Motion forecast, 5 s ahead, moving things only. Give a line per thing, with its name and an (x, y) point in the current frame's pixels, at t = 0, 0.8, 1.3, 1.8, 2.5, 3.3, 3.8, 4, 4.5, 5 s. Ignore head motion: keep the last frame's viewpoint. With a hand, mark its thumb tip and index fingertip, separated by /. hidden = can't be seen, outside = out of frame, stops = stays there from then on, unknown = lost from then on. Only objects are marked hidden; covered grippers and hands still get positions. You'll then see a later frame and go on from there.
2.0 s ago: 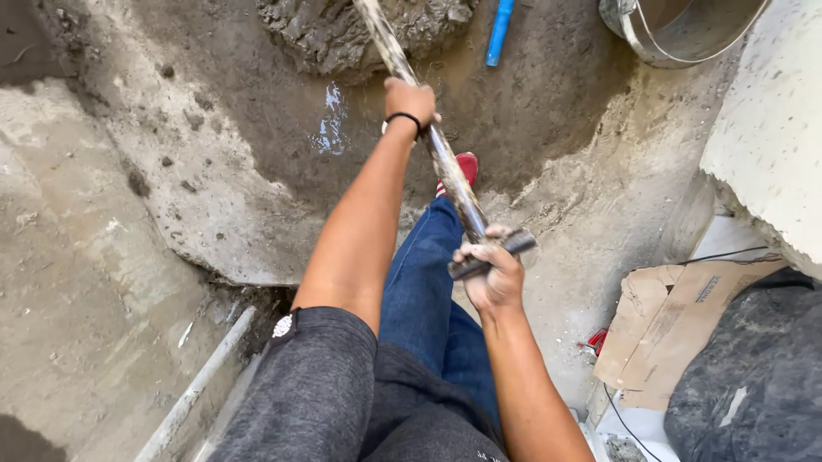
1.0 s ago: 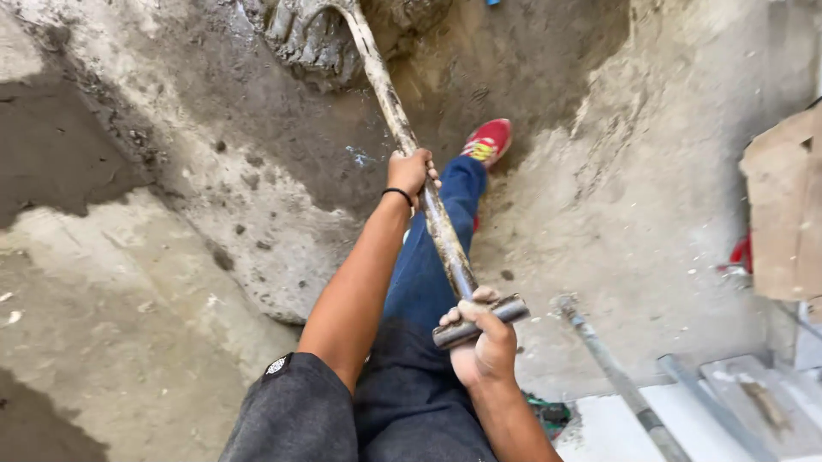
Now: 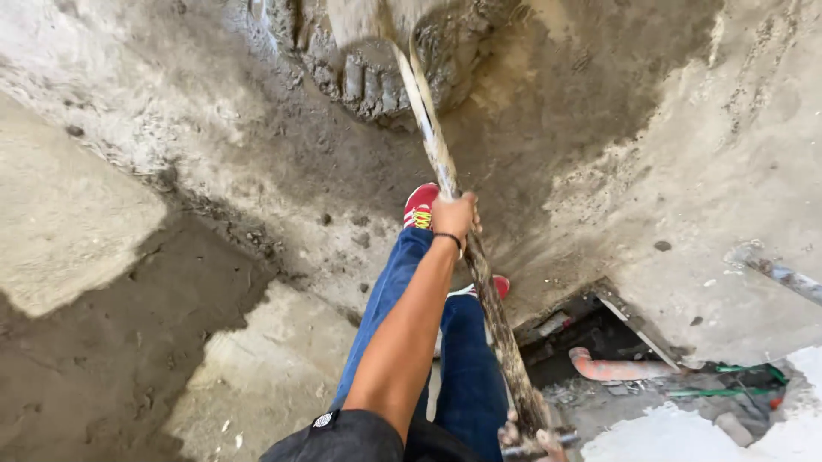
mud-covered shovel with T-handle: (448, 186) (386, 197) (387, 259) (440, 227) (414, 251) (390, 304) (367, 216) (407, 240) (433, 282) (495, 367)
left hand: (473, 192)/(470, 197) (407, 210)/(380, 203) (410, 269)/(388, 268) (454, 209)/(430, 192) (419, 256)/(390, 225) (411, 308)/(399, 296) (382, 194)/(366, 191) (433, 243)/(406, 234) (433, 224)/(435, 232) unknown

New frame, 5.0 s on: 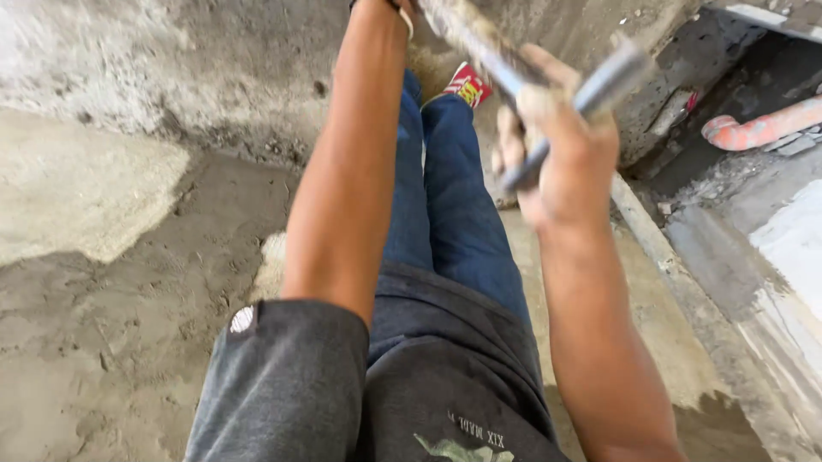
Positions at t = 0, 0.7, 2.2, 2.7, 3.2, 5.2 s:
mud-covered shovel with T-handle: (443, 15) (361, 11) outside outside (389, 30) outside
right hand: (523, 116)/(525, 72) (500, 212)/(509, 177) (612, 226)/(615, 229) (589, 200)/(598, 197) (595, 247)/(576, 254) (463, 303)/(480, 286)

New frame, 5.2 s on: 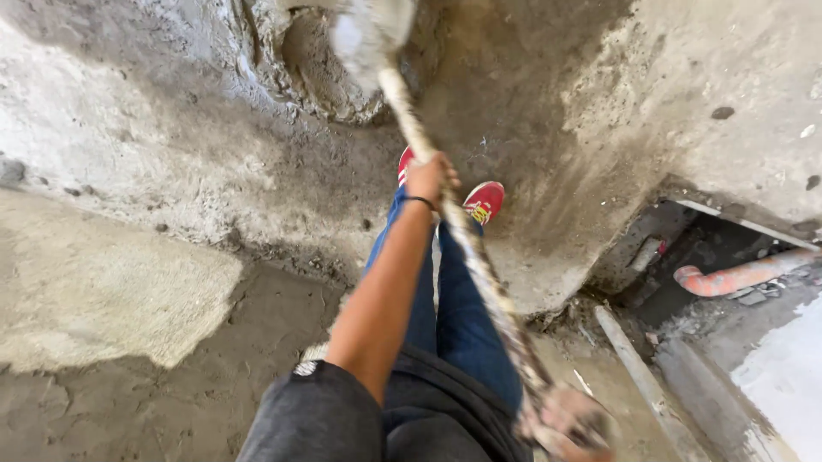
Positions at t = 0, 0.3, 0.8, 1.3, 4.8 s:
mud-covered shovel with T-handle: (430, 167) (327, 155) (421, 197) (300, 316) hidden
trowel with blue handle: hidden hidden hidden (176, 185) outside
left hand: (438, 153)/(441, 158) (333, 144)/(337, 151) (441, 165)/(431, 175) (386, 333)/(378, 307) unknown
right hand: outside/(548, 455) (411, 313)/(423, 310) (527, 371)/(545, 365) (363, 356)/(414, 296) outside

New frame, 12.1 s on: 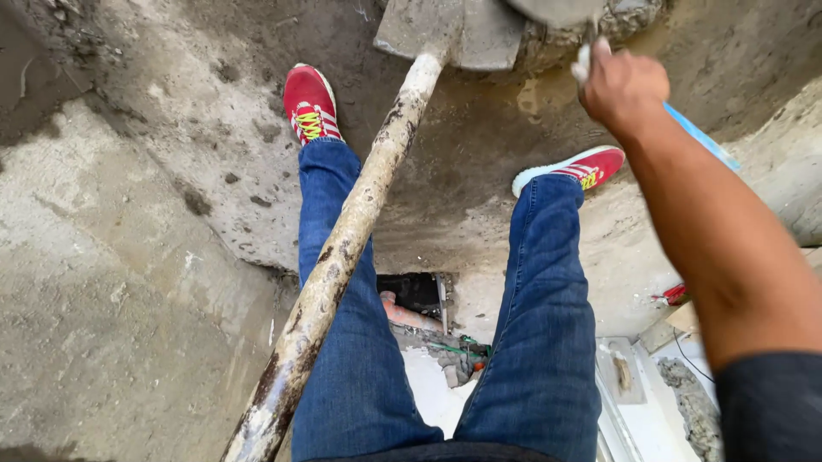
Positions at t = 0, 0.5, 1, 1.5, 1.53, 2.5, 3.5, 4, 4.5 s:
mud-covered shovel with T-handle: hidden hidden hidden (386, 227) (391, 230) (406, 270) (402, 307) (393, 310) (381, 313)
trowel with blue handle: (598, 54) (588, 59) (614, 134) (593, 184) (586, 190) (508, 223) (610, 178) (540, 189) (577, 150)
right hand: (579, 70)/(603, 65) (573, 81)/(587, 86) (600, 158)/(622, 150) (572, 214)/(590, 196) (572, 226)/(589, 204) (494, 239)/(518, 216) (597, 190)/(613, 175) (541, 208)/(554, 193) (577, 175)/(597, 160)

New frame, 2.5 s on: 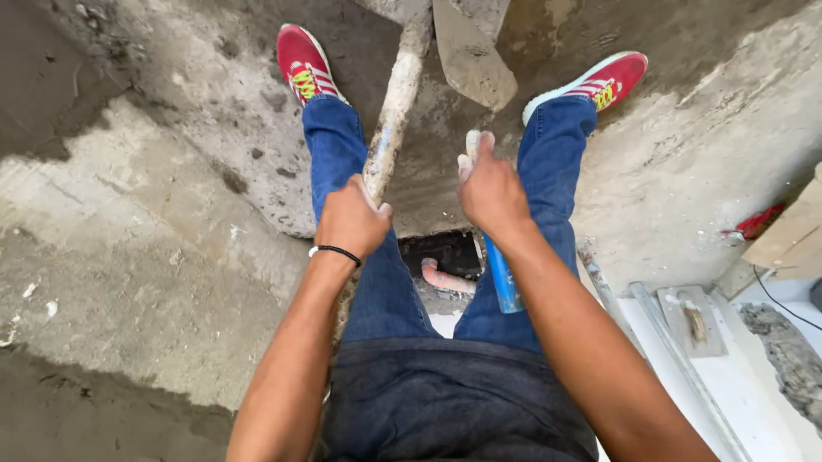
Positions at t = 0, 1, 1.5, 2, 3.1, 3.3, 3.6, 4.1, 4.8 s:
mud-covered shovel with T-handle: (374, 186) (375, 222) (367, 227) (357, 230) (339, 222) (325, 215) (269, 177) (56, 122) (31, 64)
trowel with blue handle: (480, 135) (588, 68) (506, 90) (546, 44) outside outside (530, 10) (509, 57) (468, 34)
left hand: (386, 208)/(364, 194) (378, 249)/(359, 230) (370, 257)/(351, 239) (357, 265)/(339, 248) (343, 255)/(328, 238) (329, 251)/(313, 236) (272, 216)/(256, 201) (63, 141)/(60, 128) (37, 98)/(10, 82)
right hand: (467, 152)/(492, 126) (575, 84)/(593, 66) (508, 110)/(523, 94) (548, 71)/(571, 51) (603, 2)/outside outside (505, 20)/(526, 19) (487, 76)/(501, 81) (451, 65)/(463, 64)

